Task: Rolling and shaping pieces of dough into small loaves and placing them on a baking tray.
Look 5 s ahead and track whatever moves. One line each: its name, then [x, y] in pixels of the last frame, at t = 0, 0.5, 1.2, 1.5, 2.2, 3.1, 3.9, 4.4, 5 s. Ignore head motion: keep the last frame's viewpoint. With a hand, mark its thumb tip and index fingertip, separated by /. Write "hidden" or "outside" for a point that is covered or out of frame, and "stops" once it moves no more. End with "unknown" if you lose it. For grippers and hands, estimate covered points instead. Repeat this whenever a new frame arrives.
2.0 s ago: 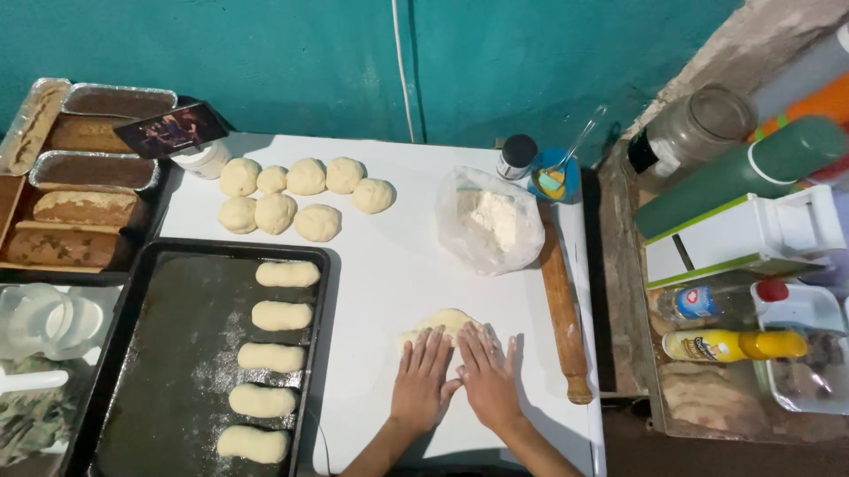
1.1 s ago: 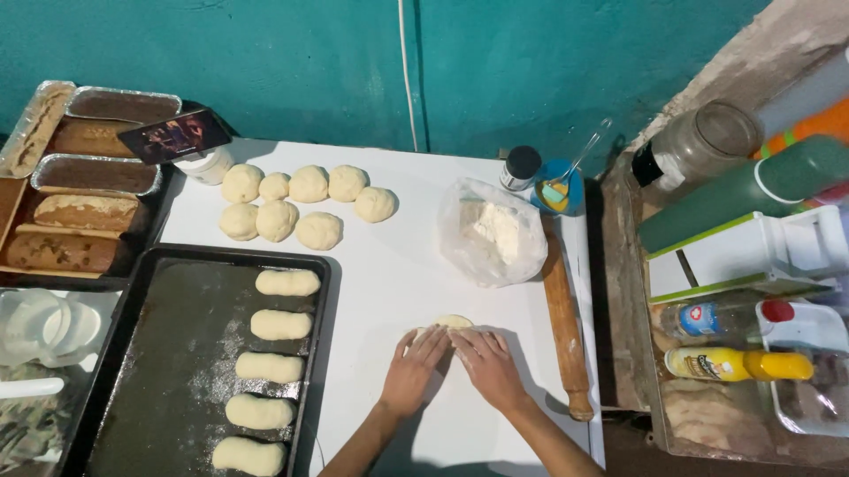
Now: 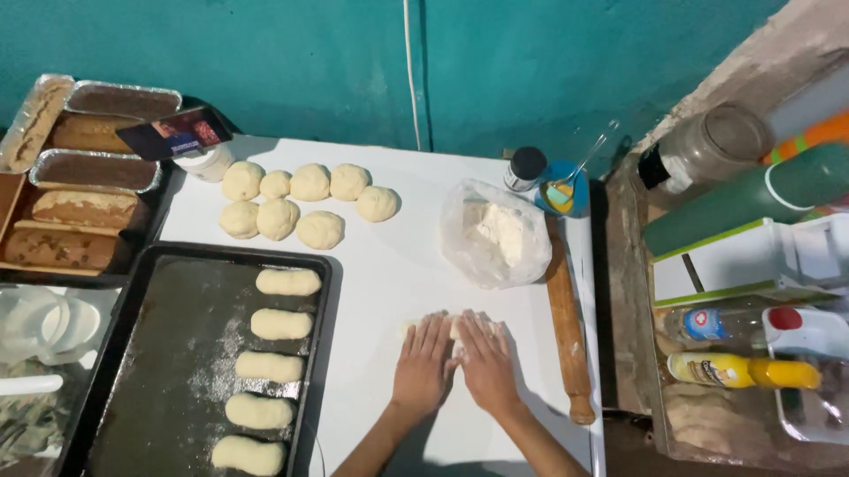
elongated piece of dough: [454, 329] [454, 320] [455, 379] stops
left hand: [455, 359]/[445, 319] [439, 340]/[434, 301] [426, 396]/[420, 369] [424, 398]/[417, 372] [421, 396]/[420, 373] [417, 403]/[441, 384] [427, 421]/[444, 392] [440, 436]/[441, 396] [421, 379]/[418, 374]
right hand: [461, 354]/[461, 322] [458, 338]/[462, 303] [436, 383]/[438, 366] [428, 387]/[425, 380] [445, 399]/[440, 388] [478, 397]/[480, 383] [478, 401]/[481, 368] [473, 420]/[465, 396] [485, 383]/[486, 376]

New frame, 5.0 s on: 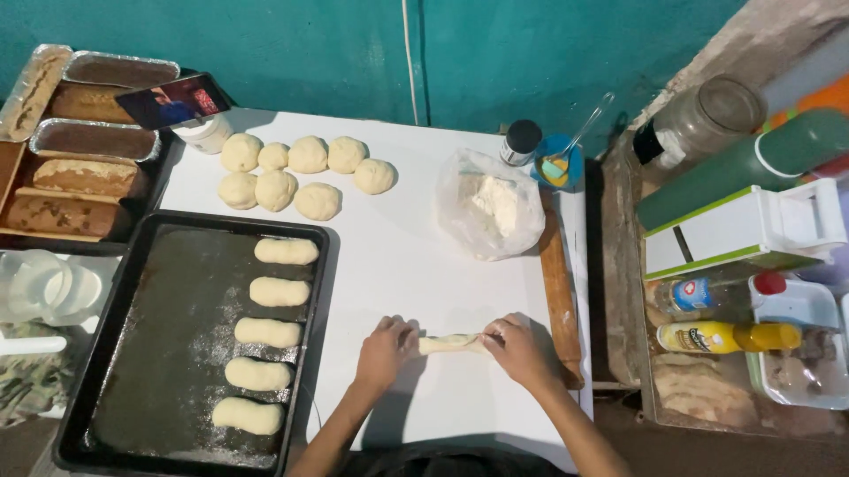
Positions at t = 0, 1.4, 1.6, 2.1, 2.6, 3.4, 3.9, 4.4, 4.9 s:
elongated piece of dough: [451, 343] [456, 307] [457, 308] [459, 314] [458, 330] [456, 345] [454, 342] stops
left hand: [417, 340]/[415, 336] [430, 320]/[426, 287] [419, 325]/[426, 295] [421, 323]/[419, 302] [432, 347]/[420, 314] [443, 356]/[437, 330] [439, 349]/[432, 315] [423, 365]/[414, 309] [408, 363]/[397, 315]
right hand: [480, 344]/[481, 338] [473, 322]/[476, 297] [478, 325]/[480, 301] [485, 325]/[488, 305] [472, 344]/[484, 314] [463, 360]/[469, 338] [467, 350]/[468, 324] [444, 365]/[447, 326] [421, 361]/[414, 321]

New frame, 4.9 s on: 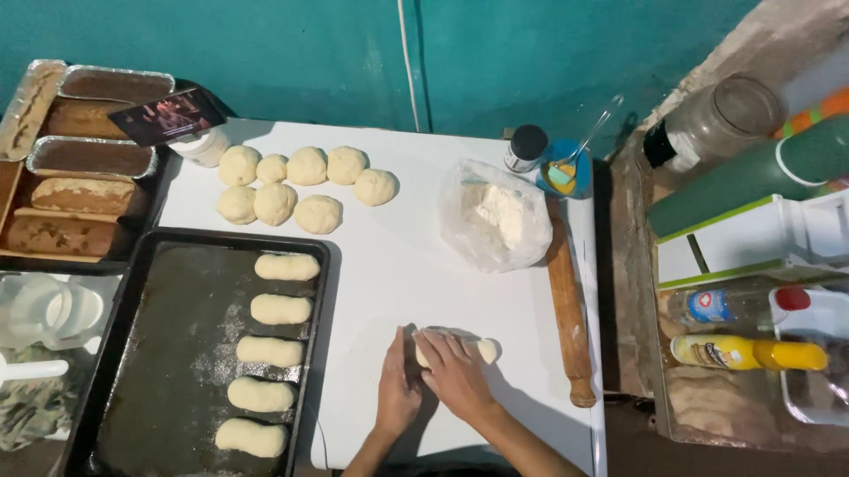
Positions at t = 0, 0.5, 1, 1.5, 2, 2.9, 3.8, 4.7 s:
elongated piece of dough: [456, 351] [453, 352] [451, 352] [457, 354] [456, 349] [463, 361] [459, 354] [416, 434]
left hand: [412, 376]/[399, 327] [412, 382]/[397, 330] [432, 386]/[422, 338] [449, 396]/[445, 354] [456, 399]/[448, 352] [443, 385]/[430, 341] [448, 362]/[424, 343] [400, 467]/[374, 427]
right hand: [425, 373]/[417, 333] [430, 368]/[420, 344] [440, 369]/[435, 332] [471, 373]/[470, 338] [461, 387]/[459, 350] [473, 383]/[485, 340] [481, 358]/[489, 343] [432, 450]/[431, 421]

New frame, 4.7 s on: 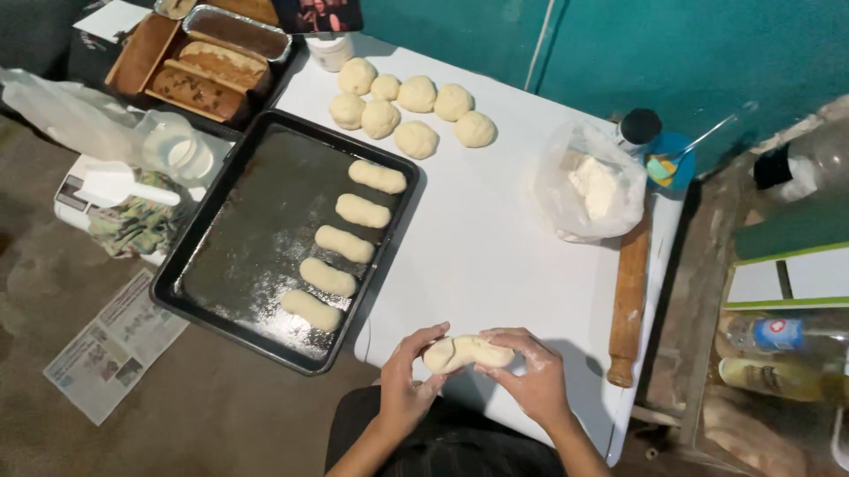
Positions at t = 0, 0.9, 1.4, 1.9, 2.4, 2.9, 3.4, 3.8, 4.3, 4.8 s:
elongated piece of dough: [468, 351] [310, 355] [308, 348] [302, 341] [306, 339] [306, 333] [300, 339] stops
left hand: [452, 370]/[440, 328] [297, 349]/[298, 344] [287, 348]/[282, 322] [270, 372]/[286, 332] [275, 372]/[294, 341] [275, 357]/[288, 327] [271, 336]/[274, 314] [319, 352]/[276, 323] [391, 300]/[360, 267] [383, 278]/[374, 254]
right hand: [482, 367]/[491, 339] [305, 349]/[329, 341] [301, 361]/[316, 342] [305, 379]/[308, 354] [295, 372]/[315, 343] [305, 371]/[322, 348] [365, 355]/[374, 344] [461, 363]/[463, 361] [471, 228]/[475, 224] [457, 138]/[474, 136]

